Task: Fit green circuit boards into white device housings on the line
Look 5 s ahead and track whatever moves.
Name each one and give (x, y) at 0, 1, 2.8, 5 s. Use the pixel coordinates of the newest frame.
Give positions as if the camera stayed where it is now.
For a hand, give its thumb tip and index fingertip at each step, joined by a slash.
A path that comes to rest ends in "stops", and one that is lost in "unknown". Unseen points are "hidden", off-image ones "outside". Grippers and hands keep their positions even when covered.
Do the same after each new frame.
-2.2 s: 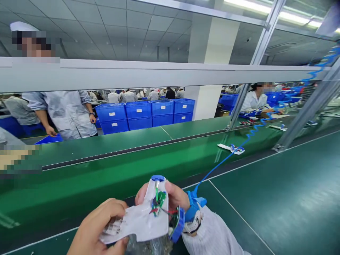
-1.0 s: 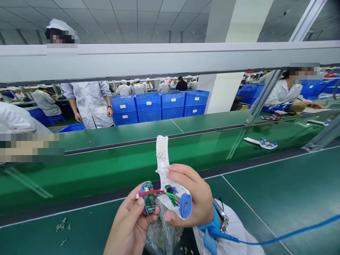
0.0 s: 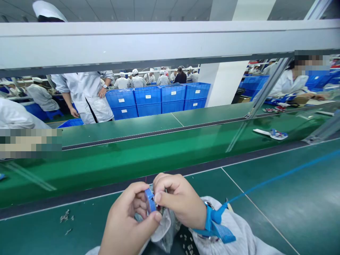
white device housing with wired green circuit board: (159, 216) (156, 206) (161, 228) (213, 141)
white device housing with wired green circuit board: hidden (20, 176) (20, 176) (163, 180)
left hand: (158, 205)/(150, 188) (153, 196)/(139, 183) unknown
right hand: (149, 195)/(158, 204) (158, 185)/(154, 195) (170, 224)/(183, 231) (185, 153)/(164, 167)

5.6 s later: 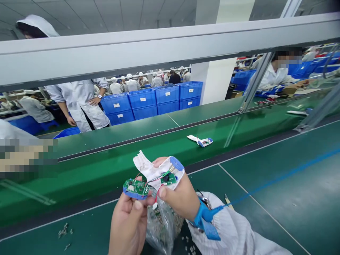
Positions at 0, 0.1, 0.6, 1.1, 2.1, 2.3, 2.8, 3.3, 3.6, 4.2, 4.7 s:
white device housing with wired green circuit board: (158, 177) (154, 179) (145, 200) (149, 219) (155, 210) (151, 219) (153, 221) (156, 225) (157, 227) (167, 164) (185, 152)
left hand: (141, 196)/(140, 183) (135, 196)/(137, 183) (140, 201)/(129, 193) (147, 206)/(134, 204) (146, 202)/(146, 190) (144, 206)/(148, 190) (149, 217)/(154, 192) (154, 232)/(158, 200) (169, 237)/(158, 203) (148, 207)/(139, 179) (101, 177)/(98, 175)
right hand: (158, 192)/(157, 168) (154, 193)/(154, 172) (152, 179)/(147, 174) (150, 197)/(155, 207) (158, 187)/(158, 203) (154, 204)/(167, 221) (157, 215)/(174, 231) (164, 221)/(181, 233) (164, 224)/(185, 229) (173, 153)/(172, 160) (164, 168)/(167, 174)

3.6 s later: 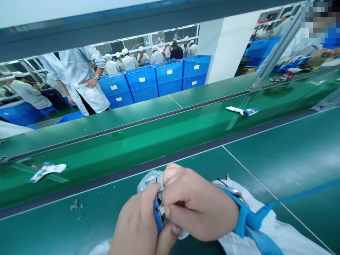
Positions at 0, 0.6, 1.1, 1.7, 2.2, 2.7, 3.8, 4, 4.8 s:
white device housing with wired green circuit board: (161, 211) (169, 147) (188, 134) stops
white device housing with wired green circuit board: (48, 170) (48, 170) (48, 170) (69, 157) (164, 209) hidden hidden hidden hidden
left hand: (173, 217)/(161, 186) (151, 188)/(141, 163) (103, 161)/(100, 158) (97, 150)/(95, 149) (176, 200)/(173, 187) (173, 194)/(169, 177) (157, 184)/(155, 171) (142, 186)/(141, 169) (152, 189)/(147, 186)
right hand: (169, 207)/(192, 213) (176, 136)/(174, 142) (166, 150)/(168, 156) (163, 155)/(166, 157) (169, 142)/(151, 157) (196, 137)/(183, 134) (168, 149)/(161, 148) (156, 159)/(151, 151) (154, 176)/(161, 186)

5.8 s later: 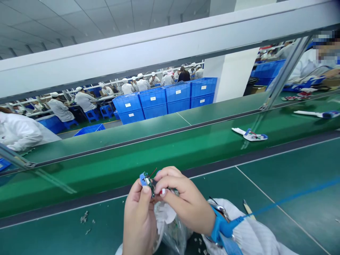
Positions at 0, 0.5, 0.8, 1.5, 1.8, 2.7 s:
white device housing with wired green circuit board: (158, 202) (174, 211) (176, 213) (174, 217) (171, 210) (165, 207)
left hand: (149, 182)/(152, 181) (161, 196)/(153, 175) (171, 211)/(166, 183) (178, 215)/(167, 191) (167, 201)/(155, 184) (161, 205)/(157, 186)
right hand: (160, 188)/(154, 197) (170, 189)/(175, 206) (173, 198)/(183, 214) (180, 207)/(190, 223) (173, 199)/(172, 212) (172, 199)/(177, 220)

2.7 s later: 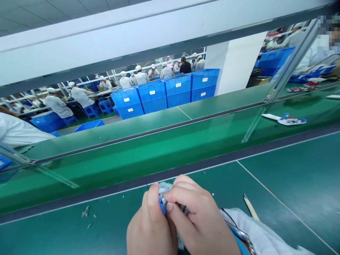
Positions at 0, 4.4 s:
left hand: (161, 203)/(156, 183) (142, 200)/(134, 192)
right hand: (172, 198)/(177, 219) (196, 170)/(192, 172)

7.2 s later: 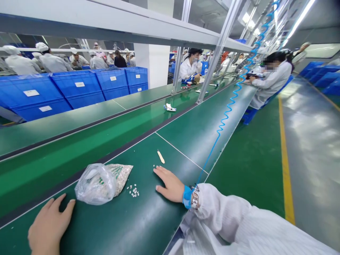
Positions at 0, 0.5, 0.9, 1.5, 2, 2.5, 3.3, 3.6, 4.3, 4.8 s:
bunch of small white plastic pieces: (133, 191) (133, 191) (134, 192) (136, 193) (136, 193) (133, 206) (131, 244) outside outside outside
left hand: (71, 199)/(63, 193) (74, 197)/(66, 194) (75, 198)/(67, 194) (76, 200)/(69, 196) (76, 207)/(70, 203) outside outside/(129, 240) outside outside outside
right hand: (156, 188)/(152, 170) (134, 180)/(131, 172) unknown

